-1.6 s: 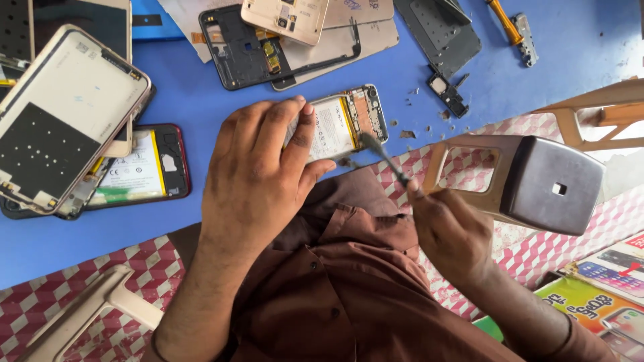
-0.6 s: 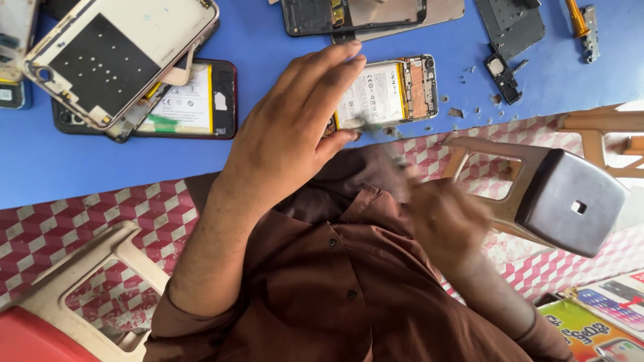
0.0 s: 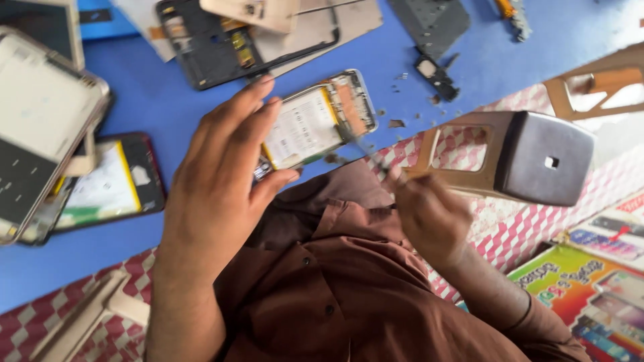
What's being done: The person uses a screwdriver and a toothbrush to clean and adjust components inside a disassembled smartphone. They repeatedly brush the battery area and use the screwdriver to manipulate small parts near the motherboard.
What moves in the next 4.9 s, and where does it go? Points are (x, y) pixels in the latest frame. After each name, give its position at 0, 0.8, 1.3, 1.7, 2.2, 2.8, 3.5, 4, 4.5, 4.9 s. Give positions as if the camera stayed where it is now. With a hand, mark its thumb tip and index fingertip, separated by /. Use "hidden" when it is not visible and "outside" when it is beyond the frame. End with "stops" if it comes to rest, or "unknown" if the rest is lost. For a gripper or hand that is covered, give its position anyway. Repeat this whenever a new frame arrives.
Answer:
toothbrush: (371, 158) outside hidden hidden hidden hidden hidden hidden hidden hidden
orange precision screwdriver: (506, 9) (506, 9) (506, 9) outside outside outside (503, 77) (481, 77) (480, 76) (487, 75)
opened Oppo smartphone with white battery and copper shield: (310, 123) (318, 113) (317, 109) (315, 107) (314, 111) (313, 117) (316, 114) (311, 118) (312, 116) (307, 121)
left hand: (301, 179)/(274, 105) (303, 157)/(290, 96) (302, 150)/(285, 95) (301, 156)/(284, 100) (300, 159)/(284, 104) (300, 163)/(285, 110) (305, 167)/(288, 115) (304, 175)/(283, 122) (304, 174)/(283, 121) (309, 172)/(278, 118)
right hand: (401, 181)/(402, 182) outside unknown

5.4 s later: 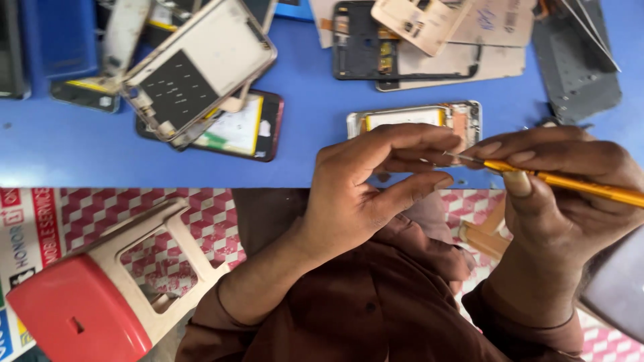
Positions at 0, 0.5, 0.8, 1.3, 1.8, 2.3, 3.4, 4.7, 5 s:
orange precision screwdriver: (563, 182) (511, 176) (507, 180) (518, 187) (515, 187) (494, 180) (634, 166) (539, 165) (601, 164)
opened Oppo smartphone with white battery and copper shield: (415, 119) (415, 119) (415, 119) (415, 119) (415, 119) (415, 119) (415, 136) (407, 147) (406, 137)
left hand: (440, 178)/(438, 133) (387, 166)/(387, 151) (383, 161)/(387, 149) (389, 160)/(395, 152) (392, 159)/(399, 154) (397, 166)/(390, 149) (388, 171)/(372, 116) (380, 189)/(363, 114) (375, 186)/(368, 114)
right hand: (515, 161)/(526, 162) (463, 153)/(475, 153) (455, 156)/(473, 154) (463, 165)/(482, 163) (464, 167)/(484, 163) (453, 163)/(464, 158) (596, 155)/outside (527, 151)/(562, 156) (554, 158)/outside

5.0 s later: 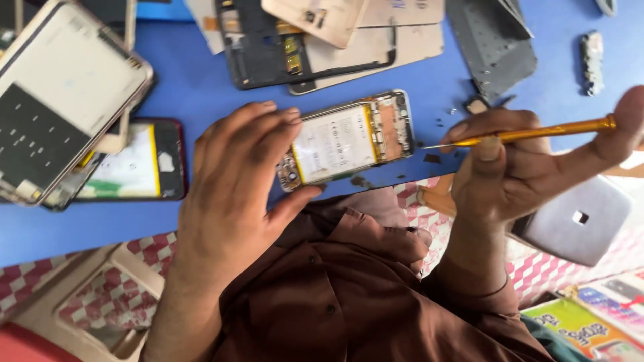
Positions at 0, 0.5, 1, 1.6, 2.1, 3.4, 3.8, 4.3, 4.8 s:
orange precision screwdriver: (528, 134) (518, 142) (495, 147) (487, 141) (474, 149) (447, 155) (459, 146) (457, 144) (465, 142)
left hand: (319, 199)/(290, 127) (326, 192)/(304, 124) (327, 189)/(303, 121) (326, 190)/(301, 123) (326, 189)/(302, 124) (320, 195)/(301, 130) stops
right hand: (486, 135)/(612, 123) (488, 140)/(572, 118) (474, 148)/(473, 130) (466, 147)/(527, 123) (448, 149)/(521, 132) (416, 155)/(478, 125) (425, 150)/(493, 119) (421, 150)/(504, 98) (418, 147)/(506, 119)

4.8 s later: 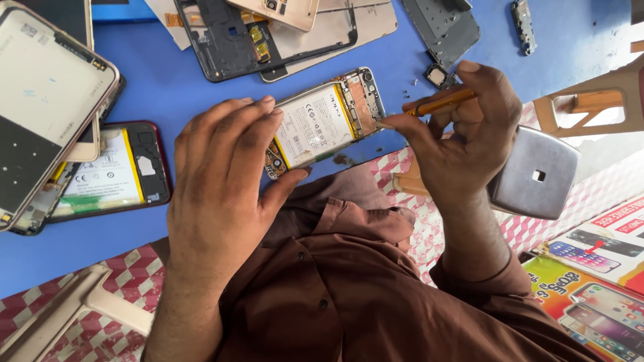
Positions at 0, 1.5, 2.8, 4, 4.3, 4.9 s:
orange precision screwdriver: (435, 103) (425, 119) (565, 6) (489, 7) (499, 10) (494, 119)
opened Oppo smartphone with white battery and copper shield: (320, 124) (321, 126) (329, 124) (324, 118) (325, 117) (309, 116)
left hand: (304, 178)/(275, 116) (303, 182)/(274, 122) (308, 180)/(283, 122) (307, 164)/(281, 111) (311, 165)/(282, 111) (372, 164)/(349, 116)
right hand: (392, 116)/(470, 71) (408, 123)/(440, 88) outside outside outside (478, 112)/(577, 101)

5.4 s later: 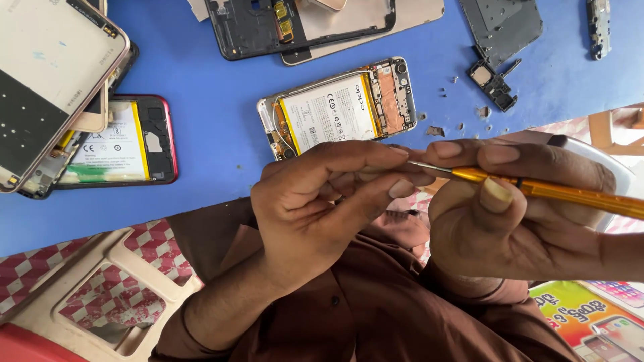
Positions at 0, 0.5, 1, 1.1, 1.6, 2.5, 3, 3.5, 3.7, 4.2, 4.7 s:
orange precision screwdriver: (543, 189) (549, 198) (537, 197) (538, 195) (542, 189) (543, 209) (553, 202) (547, 189) (540, 173) (575, 140) (501, 146)
left hand: (385, 178)/(390, 157) (385, 178)/(386, 158) (377, 179)/(356, 137) (382, 177)/(359, 134) (387, 182)/(363, 142) (386, 184)/(363, 146) (407, 199)/(407, 159) (430, 190)/(428, 138) (438, 191)/(434, 121) (352, 171)/(324, 121) (315, 168)/(272, 108)
right hand: (520, 168)/(556, 143) (531, 173)/(590, 149) (495, 196)/(482, 177) (492, 191)/(474, 176) (508, 171)/(614, 153) (490, 195)/(474, 179) (491, 186)/(575, 155) (511, 189)/outside (523, 177)/outside (549, 141)/outside (460, 133)/(612, 144)

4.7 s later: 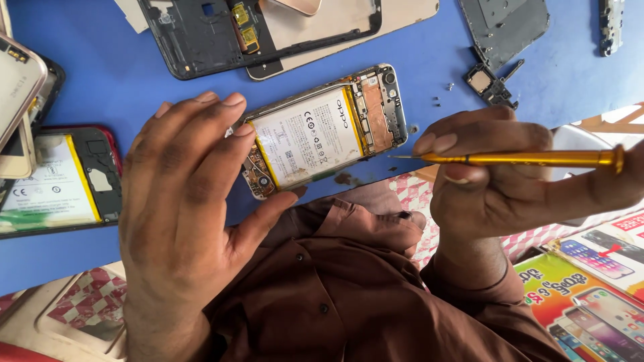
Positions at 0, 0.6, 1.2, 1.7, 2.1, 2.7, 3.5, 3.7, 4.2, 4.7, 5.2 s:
orange precision screwdriver: (513, 159) (501, 148) (544, 58) (555, 27) (516, 26) (498, 27) (479, 11) (470, 24) (467, 21) (487, 16) (496, 27)
left hand: (302, 191)/(244, 132) (295, 186)/(241, 112) (296, 190)/(243, 109) (290, 181)/(241, 105) (291, 185)/(242, 106) (290, 185)/(240, 104) (287, 190)/(242, 112) (285, 190)/(238, 111) (284, 194)/(237, 119) (289, 200)/(240, 127) (290, 206)/(241, 136)
right hand: (466, 143)/outside (448, 138)/(583, 121) (523, 61)/outside (495, 35)/outside (465, 38)/outside (447, 41)/outside (416, 47)/outside (411, 51)/outside (391, 56)/outside (401, 56)/outside (427, 42)/outside

